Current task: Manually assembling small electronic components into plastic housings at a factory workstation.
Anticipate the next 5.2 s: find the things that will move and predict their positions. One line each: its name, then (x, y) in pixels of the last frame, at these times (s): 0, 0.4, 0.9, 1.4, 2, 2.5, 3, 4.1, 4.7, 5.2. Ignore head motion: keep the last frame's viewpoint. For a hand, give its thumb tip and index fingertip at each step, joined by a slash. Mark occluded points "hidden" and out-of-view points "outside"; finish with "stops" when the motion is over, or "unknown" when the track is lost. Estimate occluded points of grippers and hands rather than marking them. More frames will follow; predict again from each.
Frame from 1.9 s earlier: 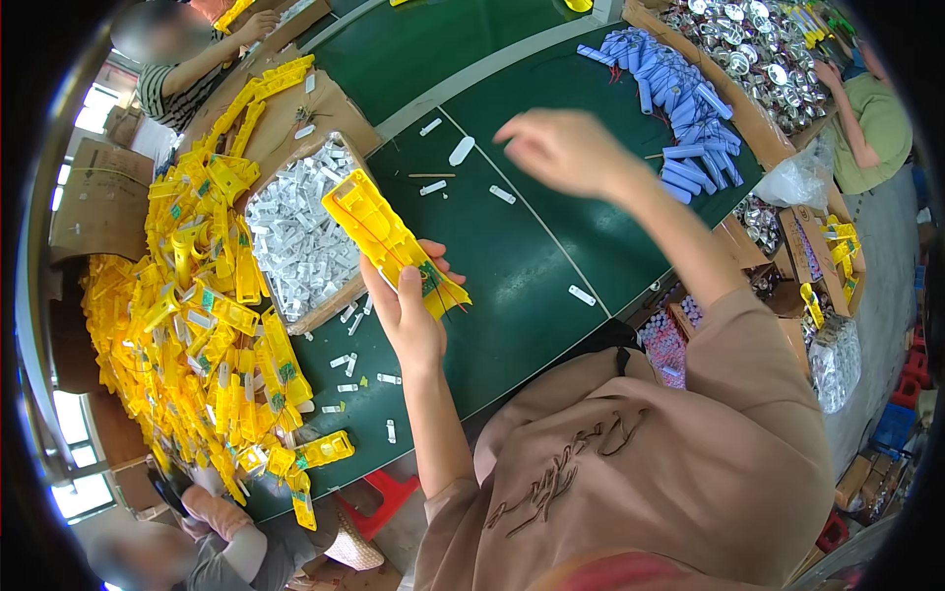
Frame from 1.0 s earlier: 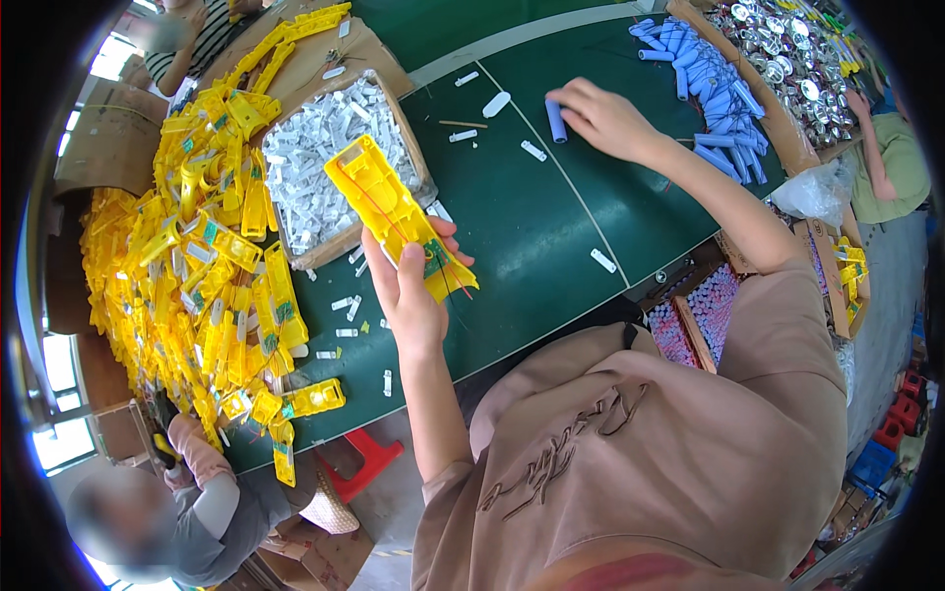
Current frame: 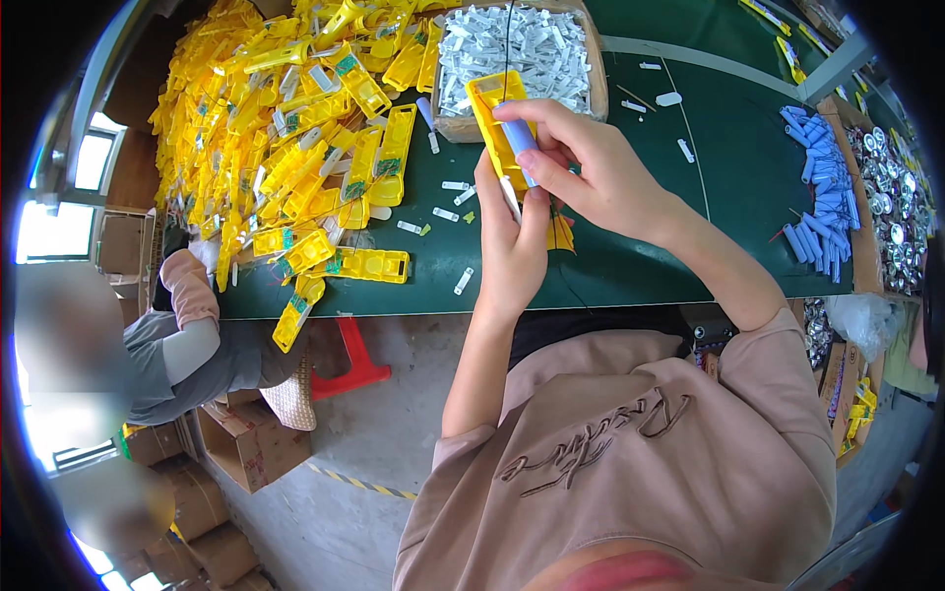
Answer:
yellow plastic housing with circuit board: (509, 155) (506, 166) (505, 170) (510, 168) (506, 171) (540, 178) (485, 190) (520, 200) (522, 197) (529, 206)
blue cylindrical battery with wires: (521, 148) (487, 144) (475, 145) (484, 150) (488, 146) (549, 144) (493, 138) (524, 191) (535, 190) (541, 193)
left hand: (536, 186)/(509, 136) (520, 179)/(509, 149) (517, 185)/(501, 150) (527, 184)/(502, 148) (520, 192)/(501, 154) (553, 200)/(535, 154) (500, 202)/(487, 171) (538, 243)/(507, 184) (542, 239)/(510, 180) (545, 242)/(522, 189)
right hand: (523, 162)/(504, 118) (493, 154)/(475, 127) (484, 147)/(470, 132) (487, 137)/(484, 126) (516, 121)/(491, 105) (558, 141)/(536, 123) (539, 63)/(546, 58) (544, 123)/(517, 105) (534, 127)/(542, 118) (521, 133)/(519, 129)

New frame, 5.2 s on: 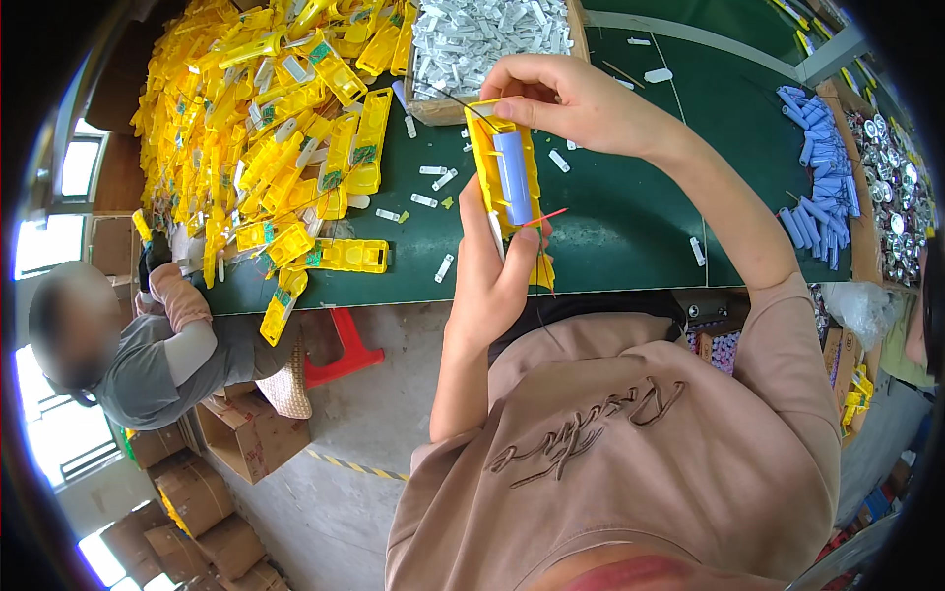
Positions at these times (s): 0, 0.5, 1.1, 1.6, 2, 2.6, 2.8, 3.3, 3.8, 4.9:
yellow plastic housing with circuit board: (508, 188) (547, 137) (748, 25) (769, 27) stops
blue cylindrical battery with wires: (514, 177) (550, 124) (745, 15) (748, 16) (757, 18) stops
small white plastic strip: (486, 111) (533, 69) outside hidden hidden hidden hidden hidden hidden hidden
yellow plastic housing with circuit board: (369, 140) (369, 140) (370, 140) (334, 95) (391, 60) (370, 119) (276, 157) (218, 213) (214, 232) (491, 186)
left hand: (524, 227)/(499, 171) (563, 165)/(541, 137) (378, 172)/(342, 160) (355, 137)/(316, 136) (430, 103)/(361, 83) (337, 167)/(387, 102) (285, 193)/(293, 147) (245, 222)/(247, 222) (222, 249)/(238, 237) (511, 242)/(475, 196)
right hand: (493, 114)/(492, 109) (557, 81)/(533, 78) outside/(730, 2) outside outside/(336, 1) (314, 26)/(299, 58) (398, 147)/(356, 175) (385, 233)/(356, 251) (403, 268)/(413, 290) (504, 90)/(493, 120)

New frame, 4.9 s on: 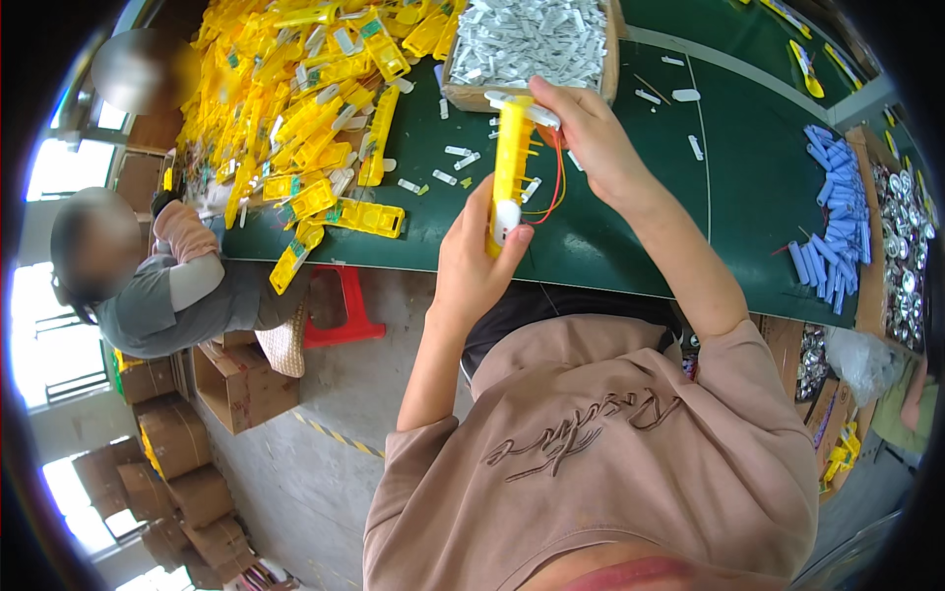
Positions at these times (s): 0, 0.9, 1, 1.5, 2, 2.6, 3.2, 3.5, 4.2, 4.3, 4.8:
yellow plastic housing with circuit board: (509, 171) (553, 205) (540, 195) (551, 192) (512, 159) (497, 133) (527, 78) (565, 97) (594, 102) (608, 105) (599, 127)
blue cylindrical battery with wires: hidden hidden hidden hidden hidden hidden hidden hidden (722, 120) (675, 128) (621, 123)
left hand: (521, 226)/(494, 178) (510, 241)/(542, 215) (505, 229)/(537, 211) (532, 241)/(526, 184) (518, 208)/(496, 160) (498, 160)/(487, 128) (527, 101)/(526, 83) (569, 121)/(573, 101) (596, 134)/(596, 109) (612, 138)/(611, 111) (605, 160)/(604, 129)
right hand: (533, 84)/(521, 112) (578, 201)/(551, 121) (572, 202)/(551, 124) (548, 176)/(540, 104) (535, 173)/(539, 168) (527, 174)/(541, 174) (560, 138)/(560, 120) (777, 144)/(780, 137) (729, 103)/(721, 82) (688, 102)/(676, 84) (618, 96)/(626, 88)

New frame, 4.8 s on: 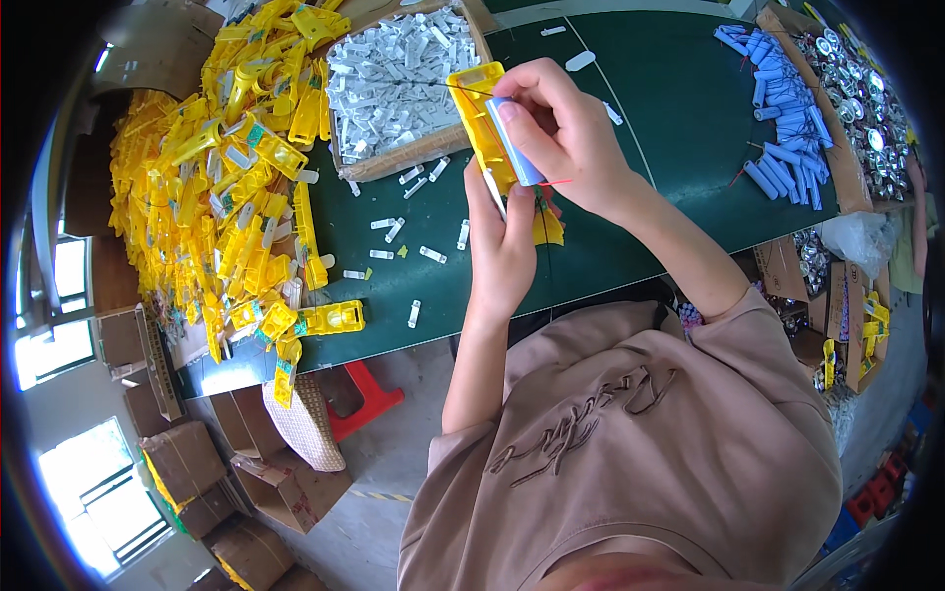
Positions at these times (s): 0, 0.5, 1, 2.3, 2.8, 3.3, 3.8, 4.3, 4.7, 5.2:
yellow plastic housing with circuit board: (499, 148) (497, 156) (505, 156) (477, 155) (463, 144) (475, 145) (482, 158) (486, 161) (473, 157) (482, 153)
blue cylindrical battery with wires: (515, 142) (502, 144) (510, 145) (562, 189) (528, 198) (509, 147) (480, 149) (486, 147) (467, 140) (481, 138)
left hand: (519, 181)/(505, 146) (518, 184)/(508, 154) (524, 183)/(517, 156) (488, 189)/(478, 153) (479, 166)/(469, 144) (491, 171)/(483, 145) (507, 176)/(496, 153) (512, 180)/(497, 156) (492, 178)/(484, 155) (502, 177)/(495, 152)
right hand: (499, 115)/(504, 100) (488, 121)/(496, 112) (495, 118)/(499, 103) (528, 160)/(528, 160) (503, 195)/(507, 179) (469, 109)/(490, 104) (435, 100)/(464, 102) (450, 103)/(477, 109) (460, 127)/(462, 115) (469, 121)/(470, 106)

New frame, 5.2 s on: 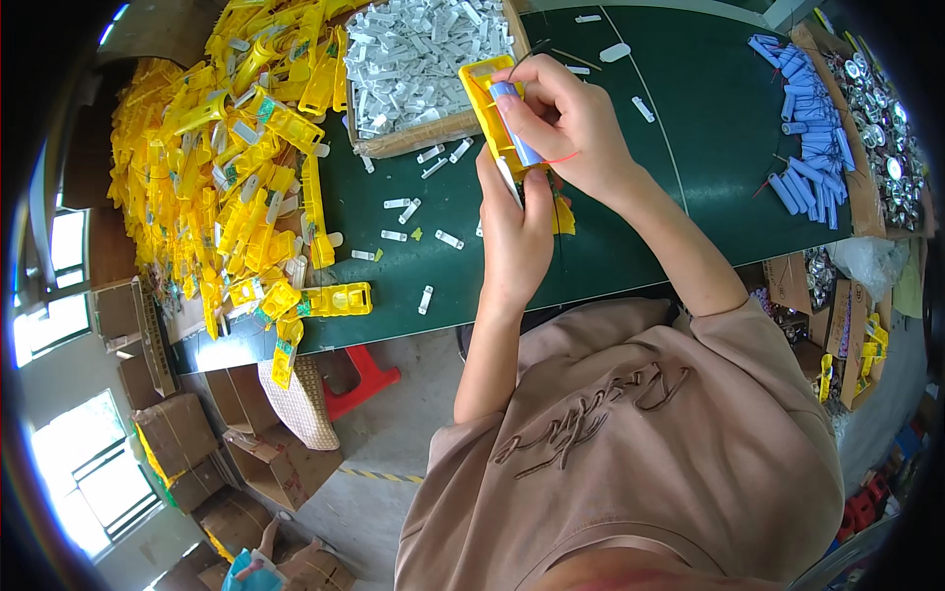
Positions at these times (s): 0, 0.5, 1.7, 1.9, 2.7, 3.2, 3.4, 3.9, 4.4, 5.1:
yellow plastic housing with circuit board: (509, 139) (502, 144) (470, 145) (464, 142) (468, 131) (472, 131) (469, 143) (470, 142) (494, 144) (498, 153)
blue cylindrical battery with wires: (517, 124) (529, 170) (557, 199) (564, 200) (662, 144) (662, 144) (655, 145) (641, 147) (519, 138) (504, 137)
left hand: (529, 166)/(522, 139) (503, 167)/(503, 138) (441, 168)/(459, 126) (434, 161)/(465, 131) (470, 161)/(470, 130) (479, 158)/(476, 131) (479, 162)/(479, 137) (488, 166)/(483, 140) (518, 172)/(507, 145) (520, 172)/(506, 147)
right hand: (501, 104)/(502, 89) (523, 122)/(502, 112) (506, 152)/(501, 154) (515, 149)/(505, 141) (503, 160)/(517, 152) (509, 181)/(516, 170) (614, 134)/(628, 136) (633, 142)/(646, 130) (515, 116)/(500, 98) (487, 121)/(503, 106)

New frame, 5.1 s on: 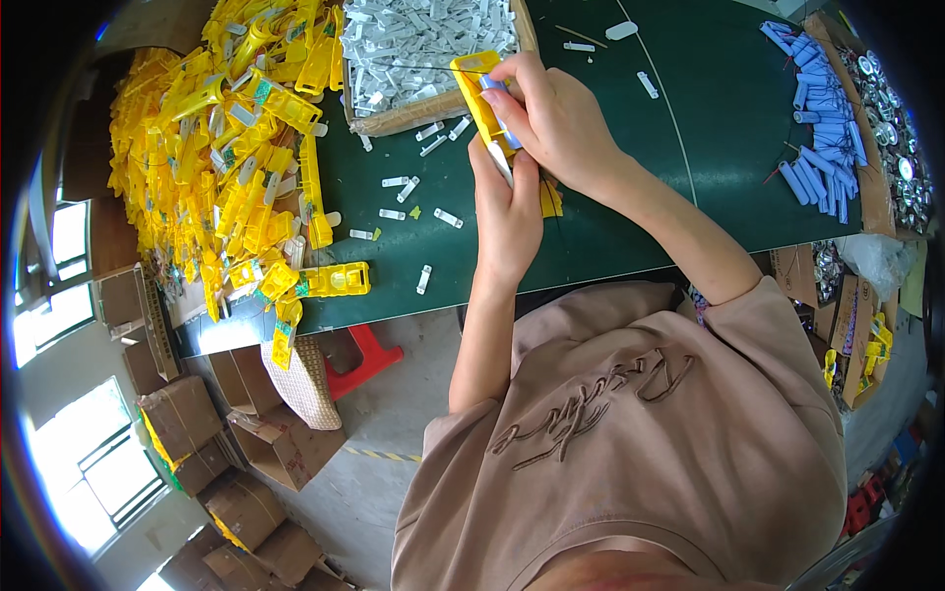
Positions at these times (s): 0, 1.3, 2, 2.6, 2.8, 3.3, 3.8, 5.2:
yellow plastic housing with circuit board: (499, 130) (452, 167) (482, 182) (500, 174) (492, 99) outside outside outside
blue cylindrical battery with wires: (502, 112) (439, 159) (495, 193) (499, 165) (488, 84) outside outside outside
small white plastic strip: hidden (433, 57) (446, 124) (466, 94) (449, 24) outside hidden hidden
left hand: (522, 150)/(508, 124) (455, 193)/(453, 171) (500, 237)/(479, 202) (509, 209)/(506, 177) (504, 121)/(481, 83) (291, 78)/(278, 77) (302, 74)/(290, 83) (248, 219)/(253, 161)
right hand: (488, 97)/(504, 82) (460, 47)/(444, 50) (479, 105)/(474, 94) (462, 103)/(463, 100) (505, 40)/(474, 51) outside unknown

